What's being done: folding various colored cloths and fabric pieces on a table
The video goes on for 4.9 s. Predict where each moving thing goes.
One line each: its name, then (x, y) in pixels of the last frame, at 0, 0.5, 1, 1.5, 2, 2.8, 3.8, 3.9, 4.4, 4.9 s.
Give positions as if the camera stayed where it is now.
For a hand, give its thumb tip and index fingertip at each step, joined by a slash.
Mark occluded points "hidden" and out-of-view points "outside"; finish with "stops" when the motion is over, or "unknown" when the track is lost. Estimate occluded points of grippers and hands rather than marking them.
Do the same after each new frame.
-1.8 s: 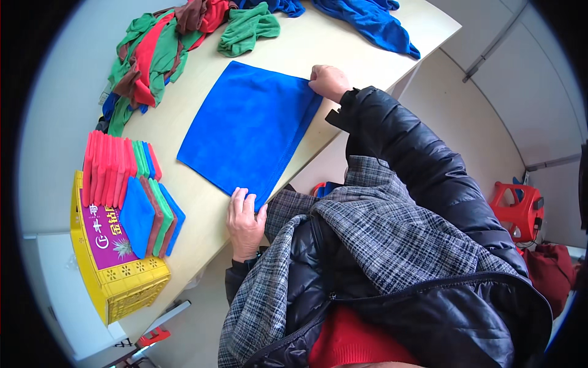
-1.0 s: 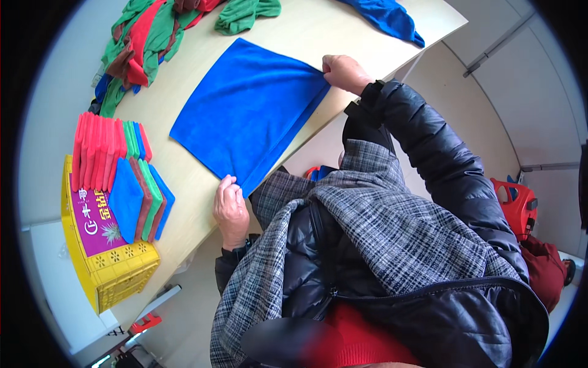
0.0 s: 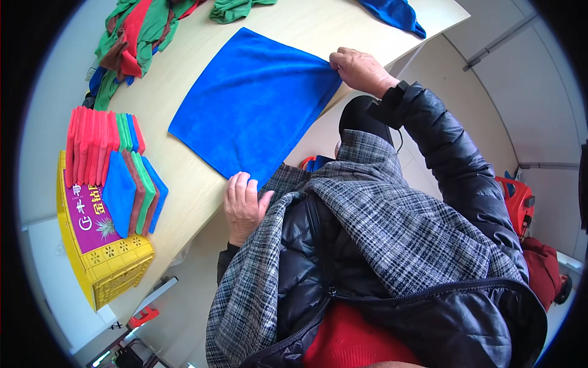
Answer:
blue square cloth: (252, 104) (249, 101) (243, 94) (208, 69) (180, 36) (238, 108) stops
left hand: (261, 186)/(254, 180) (247, 178)/(240, 169) (216, 165)/(210, 157) (87, 141)/(86, 139) (91, 114)/(88, 113) (205, 163)/(201, 156) (209, 90)/(197, 76) (208, 90)/(196, 78) (194, 89)/(179, 86) (226, 127)/(205, 113)
right hand: (338, 68)/(332, 63) (324, 100)/(310, 82) (321, 66)/(318, 61) outside outside (302, 89)/(295, 83) (214, 85)/(212, 65) (219, 79)/(216, 60) (255, 46)/(259, 28) (258, 103)/(253, 76)

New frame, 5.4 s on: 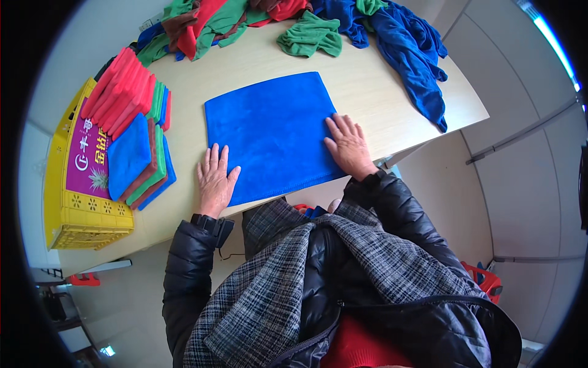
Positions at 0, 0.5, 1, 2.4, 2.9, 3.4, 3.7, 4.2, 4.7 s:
blue square cloth: (275, 136) (275, 136) (275, 136) (268, 132) (271, 142) (280, 150) stops
left hand: (237, 170)/(223, 147) (277, 178)/(266, 153) (249, 204)/(234, 174) (209, 139)/(207, 138) (214, 160)/(209, 166) (221, 168)/(214, 173) (221, 168)/(211, 173) (269, 162)/(261, 141) (239, 158)/(223, 140)
right hand: (324, 140)/(329, 118) (284, 162)/(281, 138) (349, 149)/(352, 125) (316, 100)/(323, 97) (335, 124)/(341, 124) (346, 134)/(351, 134) (348, 133)/(354, 133) (274, 160)/(274, 135) (322, 128)/(327, 108)

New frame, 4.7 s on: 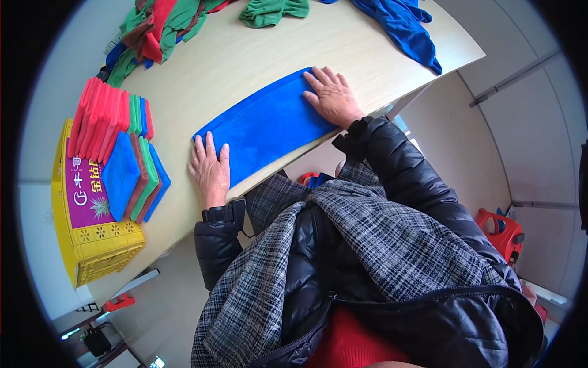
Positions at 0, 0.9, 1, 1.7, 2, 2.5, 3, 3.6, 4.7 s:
blue square cloth: (266, 125) (266, 125) (266, 125) (265, 128) (264, 126) (246, 133) (261, 116) (280, 108) (287, 109)
left hand: (227, 145)/(207, 132) (248, 148)/(230, 130) (246, 149)/(228, 132) (216, 156)/(205, 161) (213, 152)/(211, 150) (192, 157)/(194, 144) (222, 100)/(223, 100) (288, 89)/(277, 92) (277, 124)/(266, 100)
right hand: (305, 94)/(307, 72) (283, 125)/(278, 101) (288, 122)/(282, 99) (271, 130)/(270, 101) (256, 122)/(255, 97) (242, 135)/(237, 112) (268, 166)/(257, 143) (283, 176)/(266, 159) (292, 177)/(275, 160)

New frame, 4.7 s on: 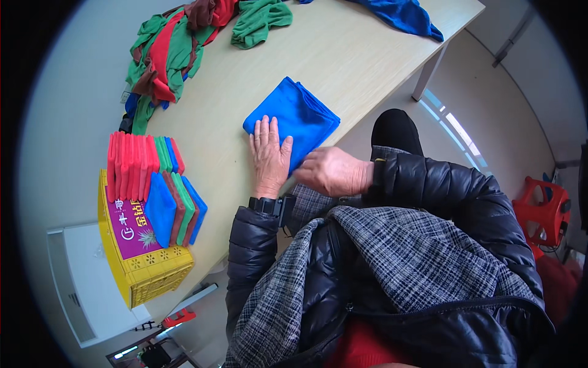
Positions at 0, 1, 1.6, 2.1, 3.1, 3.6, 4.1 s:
left hand: (288, 137)/(272, 117) (286, 134)/(266, 116) (261, 147)/(249, 140) (292, 117)/(278, 97) (286, 121)/(270, 105) (284, 126)/(272, 108) unknown
right hand: (310, 186)/(292, 173) (288, 115)/(284, 94) (298, 116)/(299, 106) (286, 127)/(282, 100) (291, 130)/(288, 100) (289, 136)/(286, 110) (287, 131)/(283, 107)

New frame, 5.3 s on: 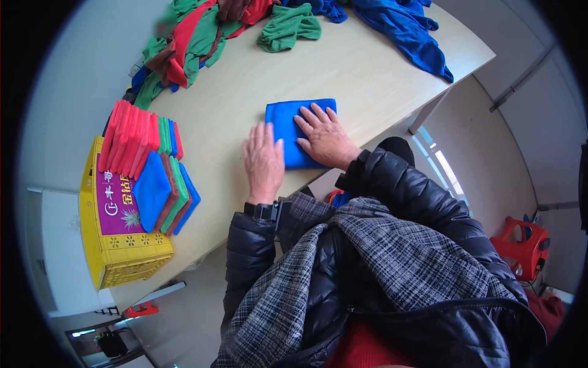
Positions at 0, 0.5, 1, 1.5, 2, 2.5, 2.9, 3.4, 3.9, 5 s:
blue square cloth: (301, 134) (301, 134) (301, 134) (297, 137) (294, 145) stops
left hand: (279, 140)/(264, 123) (293, 122)/(278, 107) (278, 146)/(259, 130) (295, 156)/(275, 138) (277, 163)/(267, 143) (291, 158)/(272, 139) (292, 159)/(273, 139) (303, 157)/(276, 138) unknown
right hand: (299, 140)/(297, 115) (297, 147)/(297, 120) (297, 142)/(294, 115) (288, 131)/(281, 110) (307, 148)/(306, 121) (285, 147)/(278, 123) (296, 132)/(292, 110) (296, 136)/(284, 113) (294, 137)/(286, 116) (306, 130)/(301, 108)

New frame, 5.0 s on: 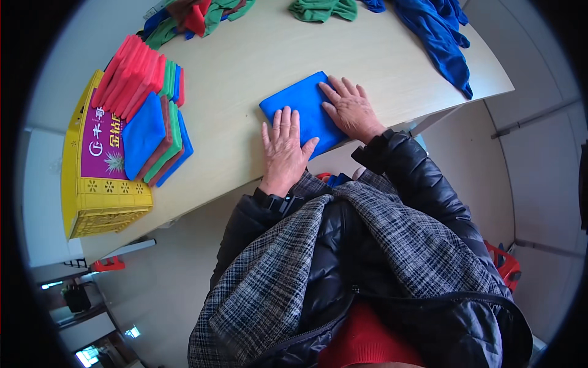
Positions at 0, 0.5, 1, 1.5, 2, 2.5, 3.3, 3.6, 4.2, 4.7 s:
blue square cloth: (307, 115) (307, 115) (307, 115) (312, 111) (319, 114) stops
left hand: (314, 140)/(293, 111) (312, 144)/(292, 114) (305, 143)/(287, 117) (304, 123)/(287, 102) (323, 114)/(307, 89) (321, 107)/(305, 84) (210, 173)/(210, 11) unknown
right hand: (324, 106)/(323, 84) (297, 122)/(293, 98) (331, 106)/(334, 82) (311, 115)/(304, 92) (317, 114)/(322, 88) (316, 115)/(324, 89) unknown

